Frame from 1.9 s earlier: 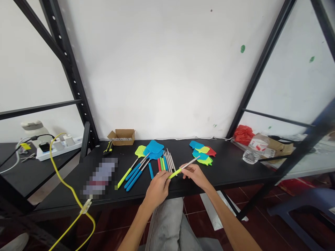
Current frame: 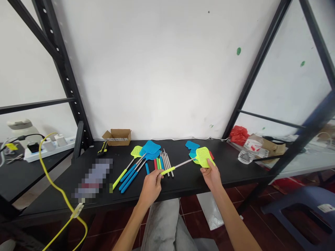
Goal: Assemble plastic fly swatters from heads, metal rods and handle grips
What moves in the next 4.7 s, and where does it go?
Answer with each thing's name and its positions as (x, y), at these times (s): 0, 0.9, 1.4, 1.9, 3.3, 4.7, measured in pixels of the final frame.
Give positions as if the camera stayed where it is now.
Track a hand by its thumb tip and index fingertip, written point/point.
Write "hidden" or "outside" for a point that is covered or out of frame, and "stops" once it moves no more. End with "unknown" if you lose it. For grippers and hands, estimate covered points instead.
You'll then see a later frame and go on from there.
yellow handle grip: (167, 171) (164, 172) (167, 173) (126, 170) (120, 176) (120, 176)
metal rod: (184, 162) (181, 166) (182, 167) (138, 160) (136, 163) (136, 163)
yellow swatter head: (203, 157) (201, 158) (201, 159) (151, 148) stops
blue handle grip: (148, 169) (148, 169) (148, 169) (148, 169) (162, 169) (156, 171)
metal rod: hidden hidden hidden (170, 165) (185, 158) (171, 159)
left hand: (162, 174)/(166, 170) (158, 177)/(164, 171) (164, 175)/(168, 171) (125, 170)/(126, 171) (154, 175)/(159, 170) (155, 174)/(158, 169)
right hand: (207, 159)/(206, 158) (204, 161)/(204, 162) (199, 164)/(198, 167) (196, 163)/(192, 162) (182, 158)/(182, 159) (188, 145)/(196, 141)

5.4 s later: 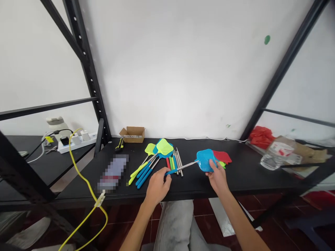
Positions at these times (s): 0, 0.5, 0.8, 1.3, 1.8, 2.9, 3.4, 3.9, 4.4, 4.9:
metal rod: (187, 165) (187, 164) (185, 166) (186, 166) (185, 169) (153, 159) (153, 159) (153, 159) hidden hidden
blue swatter head: (206, 160) (210, 160) (208, 161) (207, 161) (205, 162) (163, 146) stops
red handle grip: (169, 164) (169, 164) (169, 164) (169, 164) (169, 164) (169, 164) (168, 164) (178, 165) stops
metal rod: hidden hidden hidden hidden (180, 159) (180, 159) (182, 157) (200, 154) stops
left hand: (169, 174)/(172, 173) (168, 173)/(172, 172) (167, 174)/(171, 171) (169, 174)/(171, 174) (173, 174)/(173, 175) (168, 171)/(169, 166) (168, 170)/(166, 172) (170, 170)/(172, 171) stops
right hand: (210, 161)/(210, 161) (214, 160)/(214, 160) (213, 161)/(214, 161) (212, 161)/(213, 160) (207, 161)/(208, 160) (184, 161)/(186, 163) (181, 162)/(186, 167) (194, 154)/(191, 157) (193, 155)/(191, 158) (190, 159)/(187, 161)

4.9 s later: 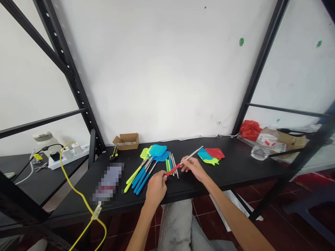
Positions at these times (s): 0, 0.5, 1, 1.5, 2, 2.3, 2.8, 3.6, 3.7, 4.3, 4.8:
red handle grip: (174, 169) (169, 172) (166, 170) (168, 174) (170, 175) (171, 175) (170, 175) (170, 176) (170, 177) (142, 171) (134, 180)
metal rod: (193, 154) (184, 158) (179, 154) (184, 162) (187, 164) (187, 164) (187, 165) (184, 168) (184, 168) (152, 159) (145, 163)
red swatter head: (215, 153) (215, 153) (215, 146) (206, 149) (210, 153) (210, 154) (209, 154) (203, 154) (203, 154) (164, 142) (153, 151)
left hand: (164, 177)/(168, 177) (169, 175)/(170, 178) (168, 173)/(166, 181) (168, 176)/(169, 180) (169, 177)/(171, 178) (169, 177)/(171, 177) (169, 177)/(171, 178) (171, 179)/(173, 184) (171, 179)/(172, 184) (146, 171)/(149, 164) (155, 173)/(156, 168)
right hand: (183, 160)/(182, 162) (181, 170)/(177, 166) (214, 152)/(219, 152) (207, 154)/(209, 157) (204, 160)/(203, 160) (204, 160)/(204, 161) (204, 160)/(203, 162) (199, 163)/(198, 168) (198, 163)/(197, 169) (191, 168)/(187, 168) (184, 166)/(184, 170)

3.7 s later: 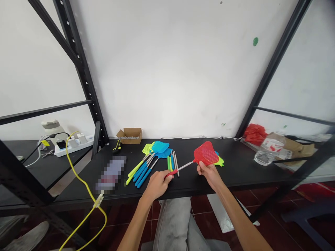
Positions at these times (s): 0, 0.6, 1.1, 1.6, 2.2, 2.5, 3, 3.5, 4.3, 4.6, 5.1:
red handle grip: (172, 173) (145, 165) (136, 173) stops
metal rod: (186, 165) (154, 154) (148, 158) stops
red swatter head: (206, 153) (167, 138) (155, 146) stops
green handle grip: (169, 162) (169, 162) (169, 162) (169, 162) (169, 162) (173, 163) (174, 166) (177, 168) (169, 167) stops
metal rod: hidden (176, 163) (176, 163) (178, 163) (194, 155) (195, 156) (194, 156) (193, 156) (181, 156) stops
left hand: (172, 175)/(173, 180) (148, 166)/(152, 159) (156, 168)/(158, 163) (168, 172)/(166, 172) (163, 169)/(164, 171) (166, 170)/(167, 171) (165, 171)/(166, 172) (169, 174)/(171, 173) (170, 169)/(173, 169) stops
right hand: (200, 162)/(199, 168) (193, 166)/(189, 166) (186, 164)/(185, 167) (180, 166)/(182, 168) (192, 156)/(192, 158) (192, 156)/(191, 157) (191, 157)/(191, 157) (186, 160)/(184, 161) (224, 165)/(224, 165) (228, 160)/(228, 160) (218, 153)/(215, 152)

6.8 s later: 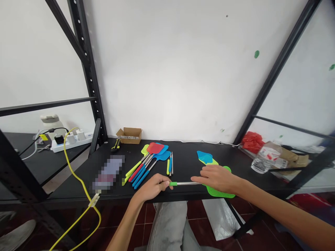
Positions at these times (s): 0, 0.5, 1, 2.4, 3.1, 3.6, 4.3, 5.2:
green handle grip: (171, 184) (149, 164) hidden (136, 171) stops
metal rod: (187, 183) (162, 157) (154, 162) stops
green swatter head: (220, 184) (181, 149) (170, 153) stops
blue handle grip: (171, 165) (171, 165) (171, 165) (178, 171) (171, 169) (173, 169) (173, 170) (142, 164)
metal rod: (173, 163) (173, 163) (173, 163) (192, 159) (184, 157) (186, 159) (185, 159) (151, 157)
blue swatter head: (205, 157) (205, 157) (205, 157) (205, 157) (207, 152) (206, 144) (205, 143) (165, 148)
left hand: (171, 182)/(173, 191) (148, 166)/(151, 164) (151, 167)/(152, 164) (172, 177)/(174, 175) (171, 170)/(173, 172) (172, 171)/(174, 171) (171, 172)/(174, 175) (143, 165)/(143, 161)
right hand: (203, 177)/(193, 179) (205, 157)/(201, 147) (178, 163)/(180, 165) (186, 165)/(184, 165) (206, 159)/(207, 157) (202, 149)/(201, 149) (197, 151)/(197, 151) (177, 166)/(177, 168)

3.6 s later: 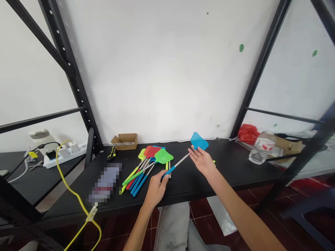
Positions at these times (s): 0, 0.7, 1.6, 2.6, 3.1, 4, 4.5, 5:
blue handle grip: (169, 172) (169, 172) (138, 170) (131, 174) stops
metal rod: (182, 160) (182, 159) (148, 161) (146, 163) stops
blue swatter head: (199, 142) (198, 142) (160, 151) stops
yellow handle grip: (167, 167) (167, 167) (167, 167) (174, 172) (174, 171) (173, 177) (172, 175) (175, 178)
metal rod: (170, 166) (170, 166) (170, 166) (192, 158) (194, 161) (193, 161) (198, 168) (195, 169)
left hand: (169, 173)/(172, 172) (168, 174)/(172, 176) (140, 171)/(140, 166) (169, 174)/(174, 177) (169, 174)/(173, 177) (170, 181)/(172, 181) (170, 179)/(173, 179) (173, 181)/(175, 182)
right hand: (198, 147)/(197, 147) (192, 149)/(193, 150) (175, 167)/(175, 169) (187, 162)/(188, 163) (188, 163)/(189, 163) (187, 166)/(187, 166) (186, 168)/(189, 171) (179, 178)/(176, 176)

